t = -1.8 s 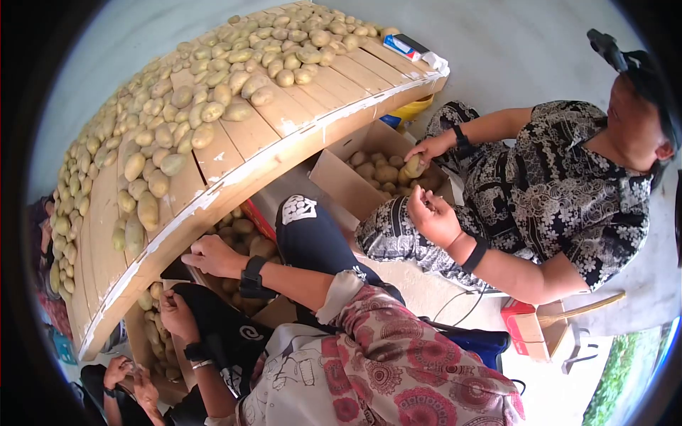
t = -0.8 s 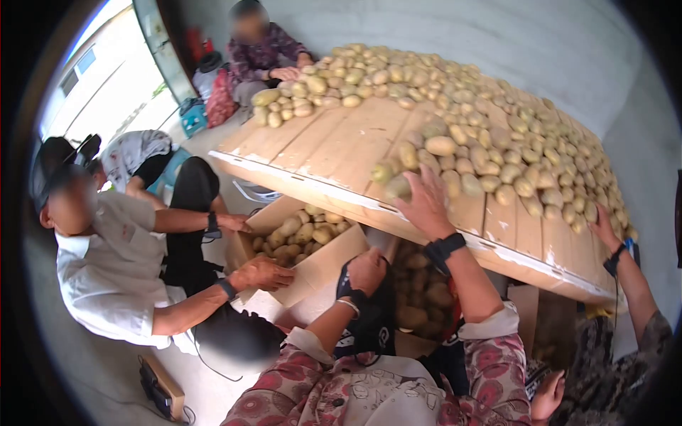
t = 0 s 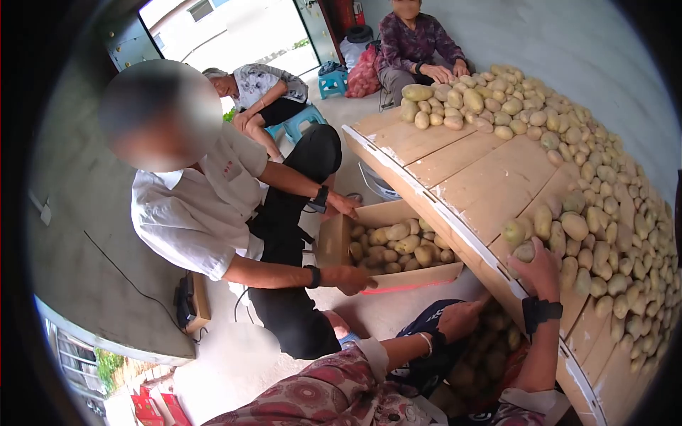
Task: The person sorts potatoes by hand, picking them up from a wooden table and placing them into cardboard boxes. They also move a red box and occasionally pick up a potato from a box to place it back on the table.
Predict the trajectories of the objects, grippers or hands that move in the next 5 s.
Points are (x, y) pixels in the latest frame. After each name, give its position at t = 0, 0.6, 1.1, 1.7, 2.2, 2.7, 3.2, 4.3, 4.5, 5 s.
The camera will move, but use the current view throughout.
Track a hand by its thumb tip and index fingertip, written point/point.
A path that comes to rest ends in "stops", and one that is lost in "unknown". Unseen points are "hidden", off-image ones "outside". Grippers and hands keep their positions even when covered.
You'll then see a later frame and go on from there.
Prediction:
large oval yellow potato: hidden hidden hidden hidden (529, 341) (542, 373) (563, 372) (563, 363) (564, 367) (570, 371)
left hand: (476, 312)/(475, 312) (476, 314)/(476, 310) (477, 314)/(478, 308) (478, 312)/(477, 311) (472, 312)/(472, 310) (470, 311)/(468, 308) (469, 317)/(468, 313) (460, 315)/(459, 312) (458, 313)/(457, 310) (469, 325)/(471, 320)
right hand: (512, 261)/(536, 240) (522, 253)/(546, 234) (522, 252)/(547, 232) (516, 263)/(546, 236) (525, 339)/(543, 314) (562, 370)/(548, 361) (587, 376)/(577, 359) (584, 369)/(575, 353) (585, 372)/(576, 357) (594, 384)/(589, 370)

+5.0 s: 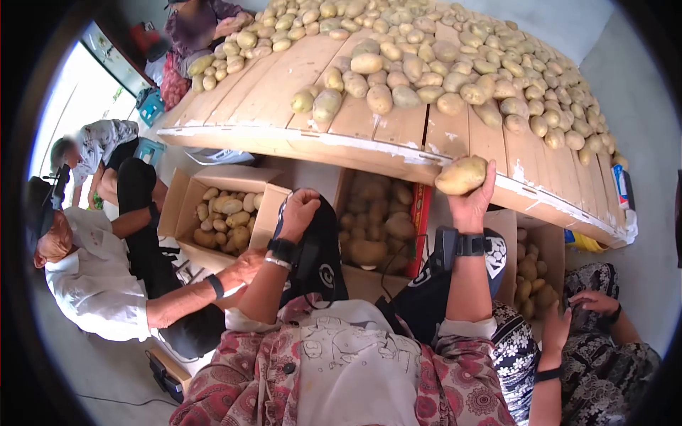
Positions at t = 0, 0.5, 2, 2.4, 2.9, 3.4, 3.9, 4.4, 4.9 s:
large oval yellow potato: (461, 176) (356, 211) hidden hidden hidden hidden hidden hidden hidden
long greenish potato: (326, 105) (326, 105) (326, 105) (326, 105) (329, 108) (341, 112) (410, 143) (399, 149) (431, 135)
small yellow-green potato: (303, 102) (303, 102) (303, 102) (303, 102) (315, 92) (348, 103) (387, 120) (376, 122) (340, 115)
left hand: (317, 200)/(316, 196) (338, 180)/(363, 192) (328, 179)/(327, 172) (321, 99)/(295, 86) (336, 96)/(321, 86) (348, 124)/(328, 105) (418, 155)/(399, 125) (394, 139)/(389, 116) (349, 111)/(339, 102)
right hand: (494, 163)/(474, 157) (457, 161)/(421, 152) (536, 178)/(512, 158) (532, 174)/(508, 156) (520, 166)/(496, 150) (518, 166)/(495, 154) (411, 162)/(426, 136) (403, 156)/(415, 130) (440, 141)/(455, 123)

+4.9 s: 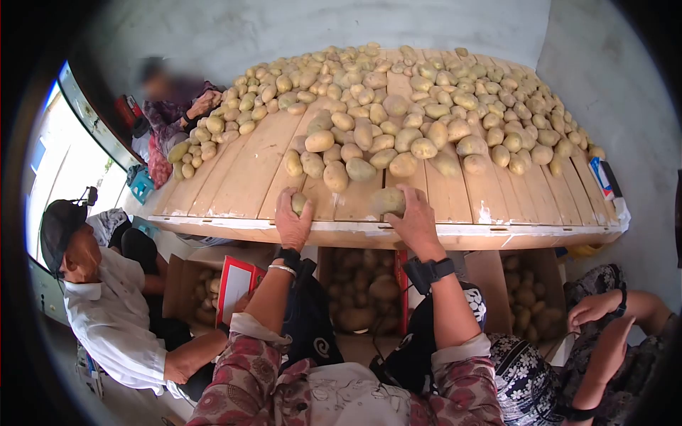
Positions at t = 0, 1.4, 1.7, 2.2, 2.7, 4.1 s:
long greenish potato: (388, 201) (357, 281) (382, 289) stops
right hand: (391, 211)/(403, 189) (359, 290)/(350, 279) (353, 323)/(352, 318) (429, 192)/(422, 193) (393, 217)/(395, 215) (393, 218)/(394, 216)

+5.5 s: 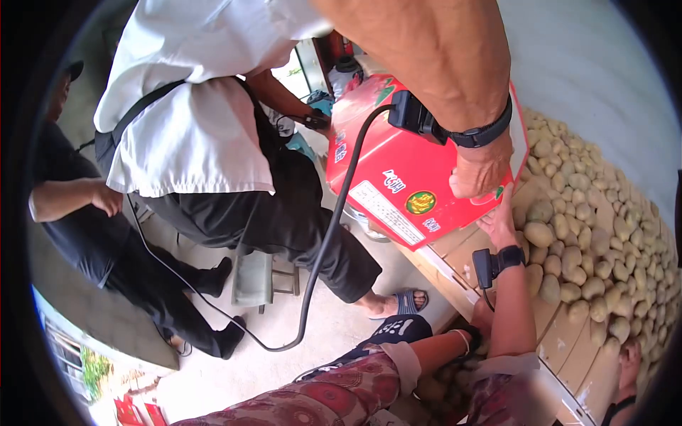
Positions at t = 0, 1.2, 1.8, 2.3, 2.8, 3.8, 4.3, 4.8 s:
left hand: (513, 306)/(509, 298) (511, 307)/(509, 307) (519, 238)/(517, 238) (510, 320)/(508, 320) (511, 321)/(507, 321) (523, 321)/(528, 288) (520, 324)/(526, 292) (515, 321)/(524, 292)
right hand: (513, 190)/(495, 197) (552, 347)/(547, 340) (559, 365)/(555, 358) (557, 369)/(552, 363) (561, 370)/(555, 363) (592, 363)/(578, 345) (593, 385)/(613, 384) (618, 365)/(634, 365)

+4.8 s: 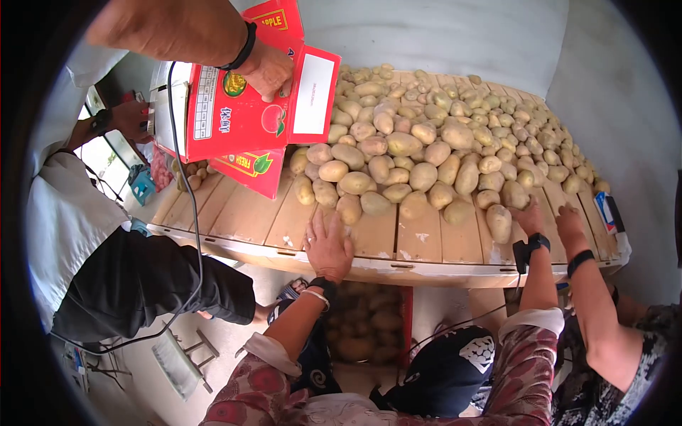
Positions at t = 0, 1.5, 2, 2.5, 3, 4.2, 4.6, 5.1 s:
big lumpy pale potato: hidden (298, 177) (237, 154) stops
left hand: (347, 240)/(334, 212) (276, 212)/(254, 202) (287, 279)/(287, 273) (254, 255)/(254, 249) (288, 214)/(284, 201) (258, 197)/(260, 187) (228, 201)/(232, 198) (268, 197)/(271, 192)
right hand: (505, 206)/(529, 195) (280, 207)/(288, 183) (360, 289)/(354, 284) (371, 261)/(376, 234) (341, 194)/(340, 149) (269, 172)/(282, 149) (338, 124)/(346, 109) (311, 141)/(332, 130)

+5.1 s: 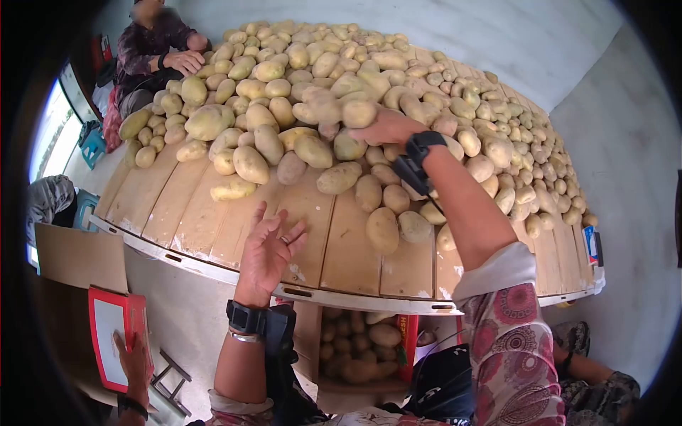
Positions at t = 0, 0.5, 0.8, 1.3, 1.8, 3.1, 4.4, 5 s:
left hand: (276, 220)/(269, 200) (223, 211)/(225, 198) (240, 219)/(238, 202) (347, 275)/(347, 234) (336, 261)/(345, 239) (239, 241)/(195, 215) (257, 295)/(227, 265) (306, 245)/(298, 207)
right hand: (347, 131)/(367, 113) (320, 127)/(323, 125) (352, 138)/(365, 133) (339, 137)/(361, 115) (326, 155)/(340, 129) (174, 172)/(181, 145) (326, 231)/(340, 186) (299, 217)/(305, 175)

